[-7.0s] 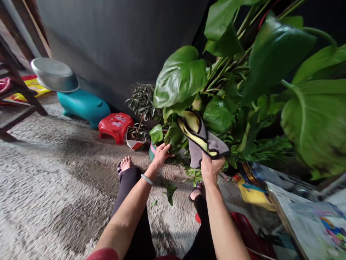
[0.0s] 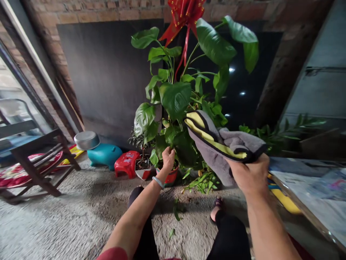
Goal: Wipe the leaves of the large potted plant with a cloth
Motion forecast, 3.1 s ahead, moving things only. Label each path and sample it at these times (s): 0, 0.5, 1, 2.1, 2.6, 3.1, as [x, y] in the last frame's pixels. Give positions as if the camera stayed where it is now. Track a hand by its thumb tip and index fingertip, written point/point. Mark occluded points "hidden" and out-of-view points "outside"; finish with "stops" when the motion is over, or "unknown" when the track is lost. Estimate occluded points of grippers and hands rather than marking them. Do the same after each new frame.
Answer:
grey and yellow cloth: [222, 146] [185, 156] [188, 145] [198, 160] [168, 150] [170, 149]
left hand: [175, 148]/[175, 150] [177, 141]/[178, 144] unknown
right hand: [220, 140]/[220, 138] [186, 160]/[185, 157] [193, 153]/[193, 149] [198, 156]/[198, 151] [176, 144]/[169, 137] [174, 145]/[171, 140]

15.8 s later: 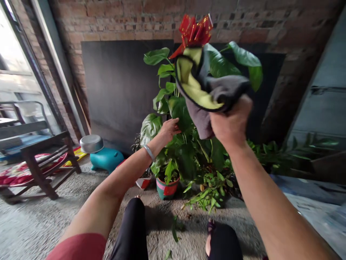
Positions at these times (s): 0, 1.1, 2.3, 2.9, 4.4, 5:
grey and yellow cloth: [207, 88] [213, 154] [211, 162] [207, 163] [256, 119] [207, 151]
left hand: [180, 118]/[178, 120] [175, 143]/[171, 144] [180, 148]/[178, 151] [180, 151]/[174, 154] [203, 140]/[199, 137] [196, 145]/[193, 147]
right hand: [203, 110]/[199, 96] [224, 153]/[216, 146] [212, 166]/[213, 165] [211, 165]/[208, 159] [237, 147]/[238, 133] [212, 160]/[209, 153]

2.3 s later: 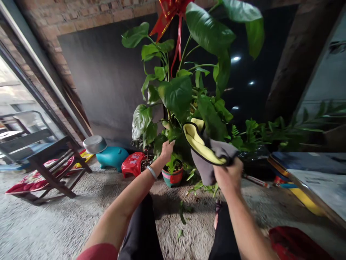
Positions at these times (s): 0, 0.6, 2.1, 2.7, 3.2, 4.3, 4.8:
grey and yellow cloth: [208, 149] [203, 151] [254, 92] [202, 138] [192, 211] [185, 175] [189, 166]
left hand: [177, 139]/[175, 142] [176, 141]/[171, 145] [197, 127]/[193, 125] [190, 133]/[188, 135] [202, 234]/[203, 191] [184, 177]/[179, 168] [190, 166]/[187, 162]
right hand: [209, 154]/[210, 153] [207, 152]/[204, 146] [232, 129]/[232, 114] [207, 147]/[204, 140] [207, 211]/[196, 196] [192, 160]/[189, 162] unknown

